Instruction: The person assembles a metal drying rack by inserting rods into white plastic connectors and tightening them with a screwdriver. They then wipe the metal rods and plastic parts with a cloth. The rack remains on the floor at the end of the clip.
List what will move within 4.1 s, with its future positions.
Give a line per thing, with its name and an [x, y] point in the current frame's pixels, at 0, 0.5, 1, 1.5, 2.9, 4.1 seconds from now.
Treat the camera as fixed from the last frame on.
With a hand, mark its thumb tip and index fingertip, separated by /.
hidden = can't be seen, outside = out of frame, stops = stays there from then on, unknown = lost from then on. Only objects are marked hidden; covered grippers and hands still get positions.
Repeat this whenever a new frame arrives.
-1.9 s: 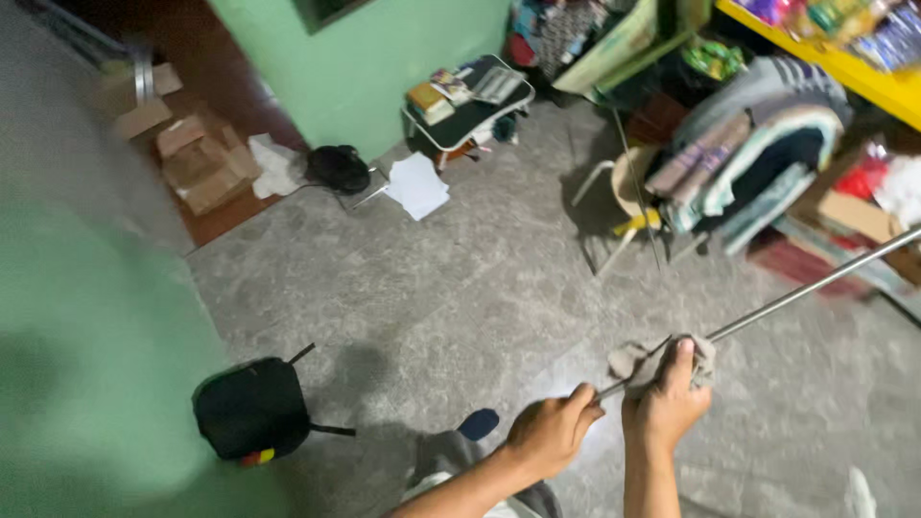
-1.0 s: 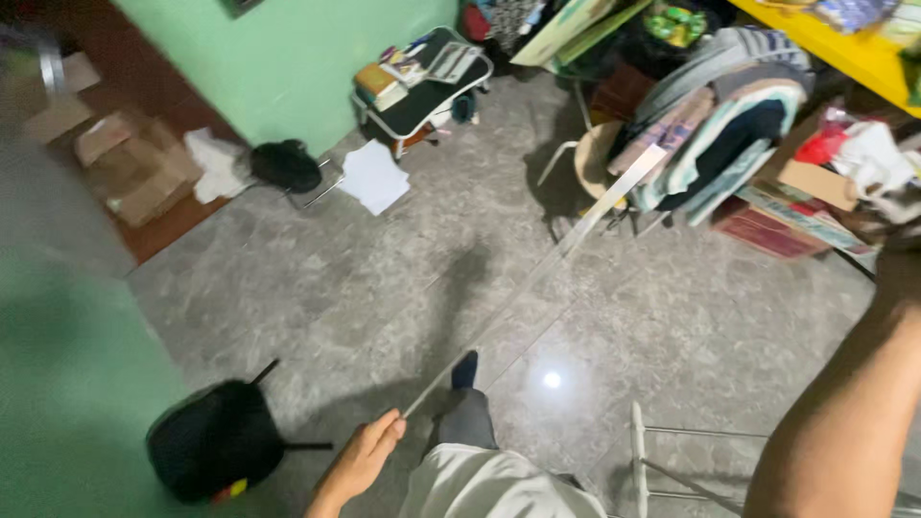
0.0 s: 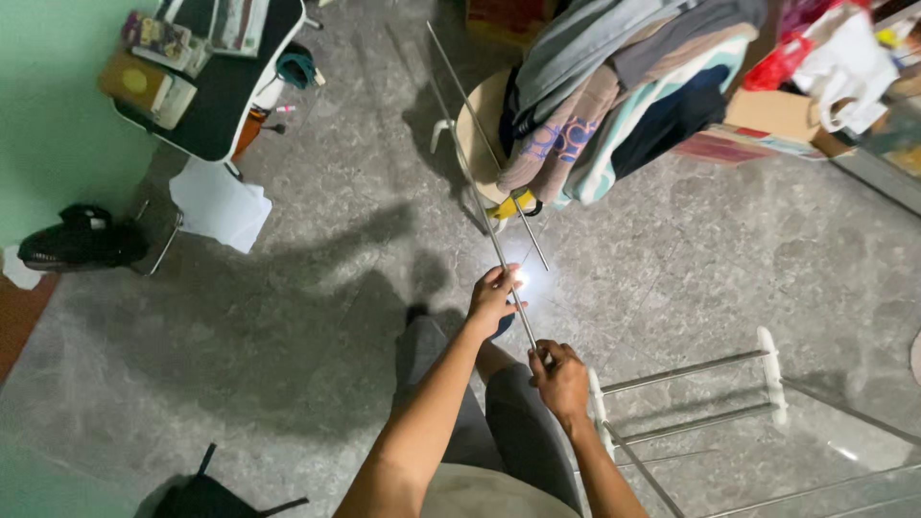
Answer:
grey cleaning cloth: [548, 366] [532, 294] [522, 317] [510, 326] outside [555, 477]
long steel rod: [475, 194] [493, 159] [511, 157] [512, 158] [563, 337] hidden
long steel rod: [651, 460] [651, 460] [651, 460] [651, 460] [651, 460] [600, 473]
left hand: [511, 276]/[511, 271] [513, 225]/[504, 221] [512, 212]/[504, 215] [501, 211]/[496, 213] outside [574, 472]/[571, 462]
right hand: [531, 355]/[535, 348] [530, 277]/[533, 277] [525, 298]/[526, 301] [520, 309]/[520, 311] outside [556, 467]/[562, 470]

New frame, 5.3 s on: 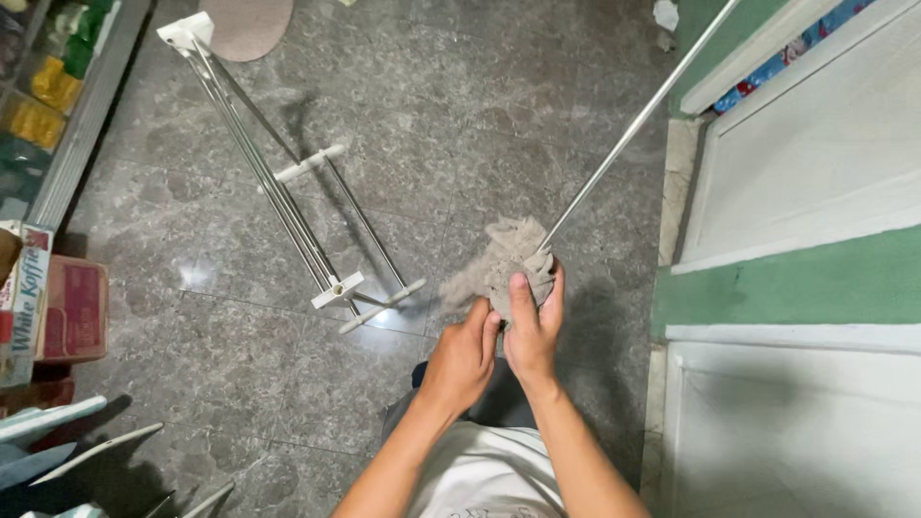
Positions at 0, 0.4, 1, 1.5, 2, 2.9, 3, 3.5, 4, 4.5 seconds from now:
grey cleaning cloth: [507, 265] [568, 192] [516, 269] [552, 224] [600, 158] [760, 46] [780, 49] [645, 124] [553, 186] [559, 401]
long steel rod: [619, 147] [615, 155] [608, 105] [616, 134] [643, 124] [632, 202] [636, 203] [643, 151] [497, 123] [244, 404]
left hand: [496, 314]/[492, 317] [493, 346]/[484, 357] [516, 321]/[508, 334] [503, 345]/[494, 356] [490, 356]/[482, 362] [481, 370]/[469, 375] [481, 369]/[468, 372] [513, 336]/[506, 348] [468, 280]/[468, 233] [182, 450]/[256, 433]
right hand: [528, 277]/[527, 255] [583, 203]/[573, 182] [549, 227]/[551, 206] [595, 181]/[589, 164] [634, 148]/[622, 132] [834, 12]/outside [835, 16]/outside [685, 116]/[661, 105] [541, 194]/[542, 181] [532, 391]/[517, 383]

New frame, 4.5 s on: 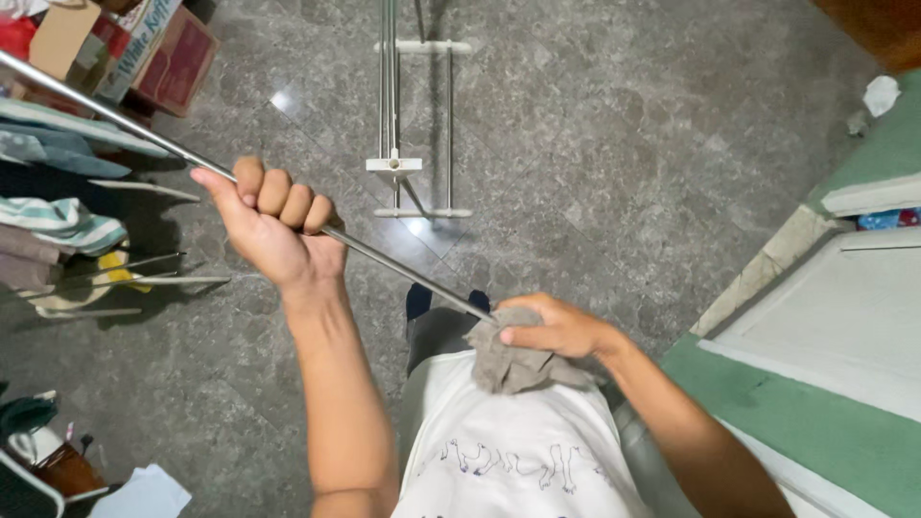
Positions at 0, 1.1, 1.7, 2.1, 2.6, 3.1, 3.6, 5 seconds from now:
grey cleaning cloth: [515, 357] [350, 397] outside outside outside outside [241, 456] [203, 428]
long steel rod: [252, 187] outside outside outside outside outside [185, 475] outside
left hand: [181, 183]/[247, 211] outside/[211, 492] outside outside outside outside outside outside
right hand: [498, 334]/[489, 321] [353, 414]/[349, 398] outside outside outside outside [209, 456]/[202, 446] [182, 408]/[161, 434]

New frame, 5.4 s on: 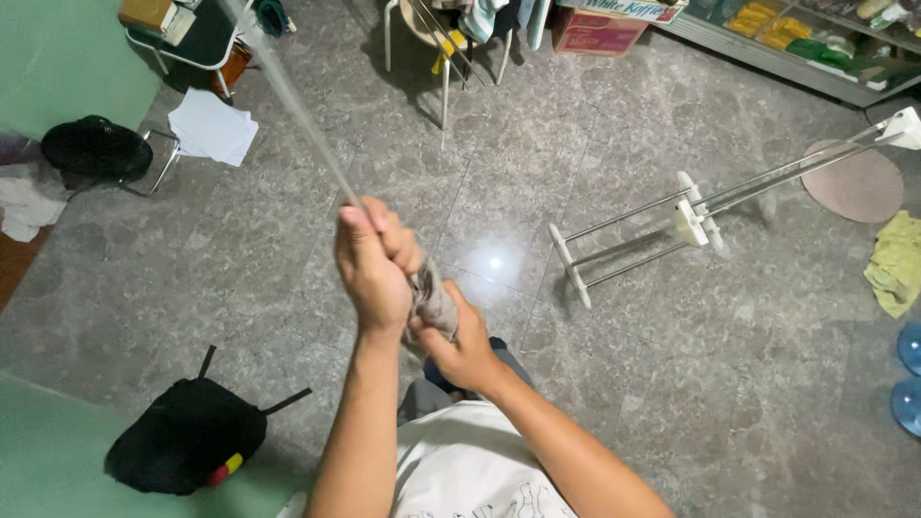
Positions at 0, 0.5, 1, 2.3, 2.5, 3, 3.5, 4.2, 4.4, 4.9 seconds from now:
grey cleaning cloth: [430, 305] [541, 378] [552, 252] [488, 75] [493, 69] [514, 90] [524, 92] outside outside outside
long steel rod: [331, 165] [265, 182] [337, 91] [435, 58] [434, 60] [431, 59] [438, 78] stops
left hand: [330, 217]/[373, 232] [155, 121]/[203, 130] [290, 0]/[315, 4] [447, 43]/[446, 45] [434, 37]/[428, 24] [440, 29]/[423, 14] [486, 57]/[478, 58] outside outside outside
right hand: [429, 322]/[426, 300] [551, 369]/[535, 362] [560, 243]/[556, 243] [488, 70]/[488, 76] [493, 65]/[494, 72] [512, 82]/[518, 94] [544, 85]/[540, 89] [749, 6]/[721, 13] outside outside

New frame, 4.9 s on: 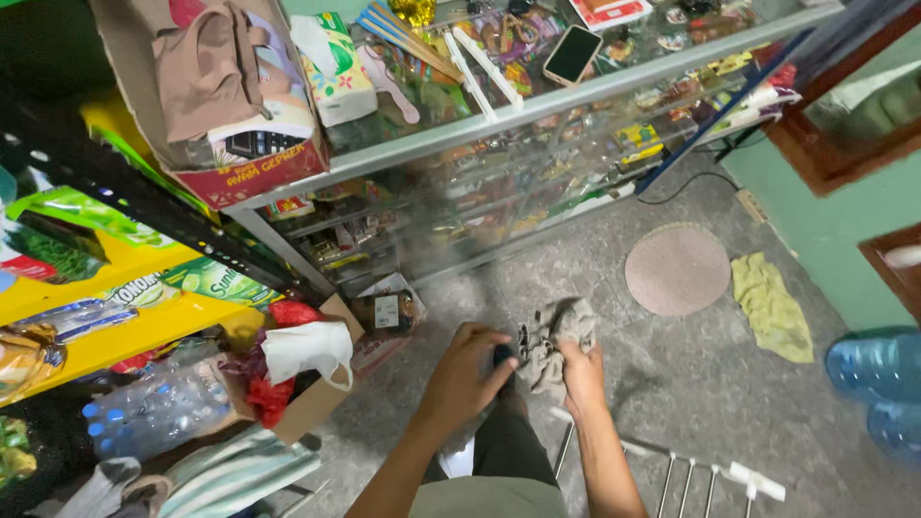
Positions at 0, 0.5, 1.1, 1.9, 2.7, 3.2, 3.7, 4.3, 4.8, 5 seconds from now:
grey cleaning cloth: [555, 342] [474, 99] [502, 274] outside outside outside outside outside outside outside
white plastic connector bar: [488, 66] [491, 7] [423, 225] outside outside outside outside outside outside outside
left hand: [511, 362]/[504, 342] [490, 223]/[485, 220] [434, 267]/[441, 250] outside outside outside outside outside outside outside
right hand: [558, 335]/[555, 320] [473, 106]/[490, 98] [494, 284]/[480, 269] outside outside outside outside outside outside outside

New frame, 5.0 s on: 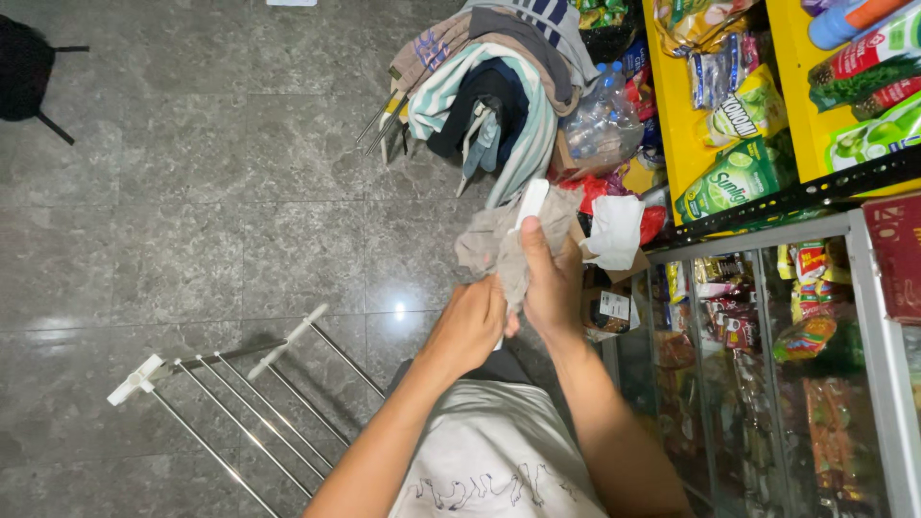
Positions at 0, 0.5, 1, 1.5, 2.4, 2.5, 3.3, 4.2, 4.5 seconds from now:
grey cleaning cloth: [512, 242] [479, 273] [512, 279] [466, 323] [476, 341] [493, 317] [586, 328] outside outside
white plastic connector bar: [518, 262] [468, 274] [449, 279] [430, 268] [428, 242] [413, 230] [550, 282] [852, 456] outside
left hand: [499, 271]/[498, 293] [446, 206]/[480, 210] [413, 184]/[445, 208] [368, 190]/[408, 209] [426, 246]/[447, 240] [425, 239]/[446, 230] [543, 306]/[552, 280] [829, 479]/[853, 447] [917, 476]/outside
right hand: [537, 219]/[525, 204] [465, 280]/[476, 254] [532, 253]/[495, 265] [458, 305]/[445, 306] [482, 298]/[485, 327] [504, 305]/[505, 327] [577, 327]/[556, 338] [758, 517]/[752, 508] outside

